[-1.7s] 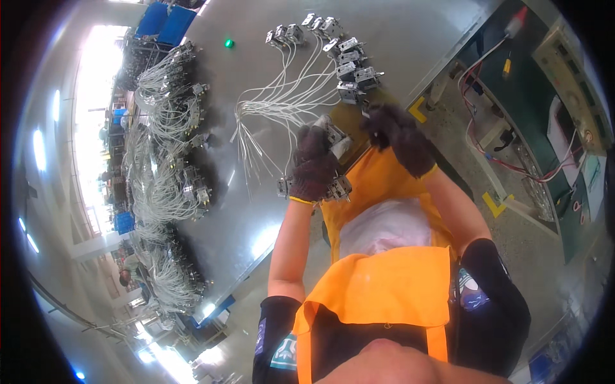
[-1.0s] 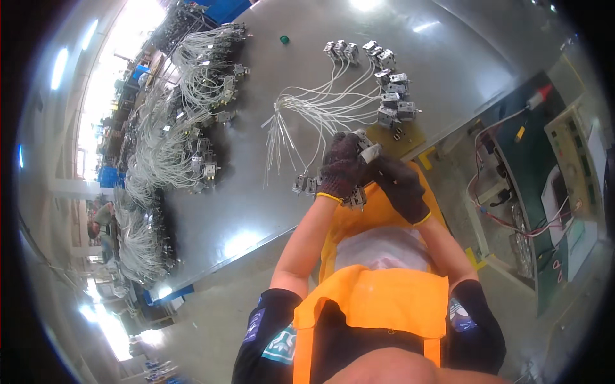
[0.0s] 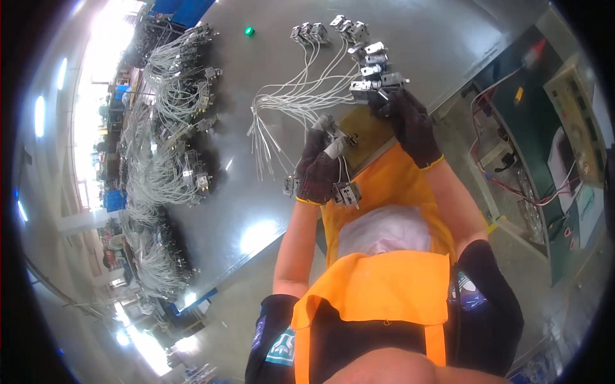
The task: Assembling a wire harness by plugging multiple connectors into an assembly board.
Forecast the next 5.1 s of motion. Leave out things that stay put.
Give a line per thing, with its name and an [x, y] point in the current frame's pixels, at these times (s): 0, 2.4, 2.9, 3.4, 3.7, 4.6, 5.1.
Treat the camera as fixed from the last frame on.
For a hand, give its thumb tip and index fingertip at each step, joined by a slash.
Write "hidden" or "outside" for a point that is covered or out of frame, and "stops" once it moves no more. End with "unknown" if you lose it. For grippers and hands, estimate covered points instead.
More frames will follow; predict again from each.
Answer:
bundle of white wires with metal connectors: [312, 99] [313, 108] [301, 96] [303, 88] [302, 86] [289, 83] [294, 88]
small metal pin: [383, 95] hidden hidden [397, 128] [382, 153] [373, 153] [369, 154]
left hand: [342, 142]/[331, 120] [365, 210]/[355, 174] [348, 186]/[335, 166] [350, 158]/[337, 133] [360, 145]/[341, 123] [366, 135]/[357, 126] [357, 152]/[340, 133]
right hand: [385, 109]/[380, 104] [378, 184]/[366, 177] [352, 125]/[343, 117] [407, 124]/[396, 121] [396, 150]/[383, 149] [374, 158]/[364, 151] [380, 144]/[367, 150]

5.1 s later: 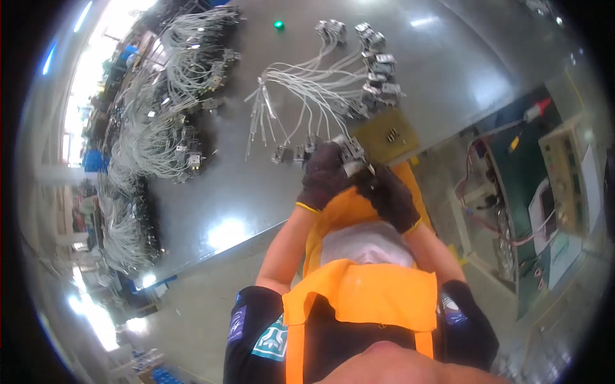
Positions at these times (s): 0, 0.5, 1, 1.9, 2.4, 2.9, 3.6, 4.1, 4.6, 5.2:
small metal pin: [371, 169] [386, 159] [384, 167] hidden hidden hidden [375, 173] hidden hidden [397, 134]
left hand: [360, 165]/[348, 144] [356, 155]/[347, 131] [377, 154]/[363, 133] [380, 149]/[361, 128] [371, 151]/[357, 129] [377, 148]/[361, 128] [368, 150]/[346, 124] [325, 167]/[315, 139] [341, 170]/[333, 140] [353, 160]/[344, 136]
right hand: [383, 163]/[370, 165] [397, 163]/[387, 160] [377, 171]/[374, 160] [377, 173]/[373, 167] [395, 144]/[394, 131] [374, 171]/[369, 162] [384, 165]/[375, 178] [355, 152]/[350, 141] [362, 149]/[358, 139] [410, 133]/[401, 129]

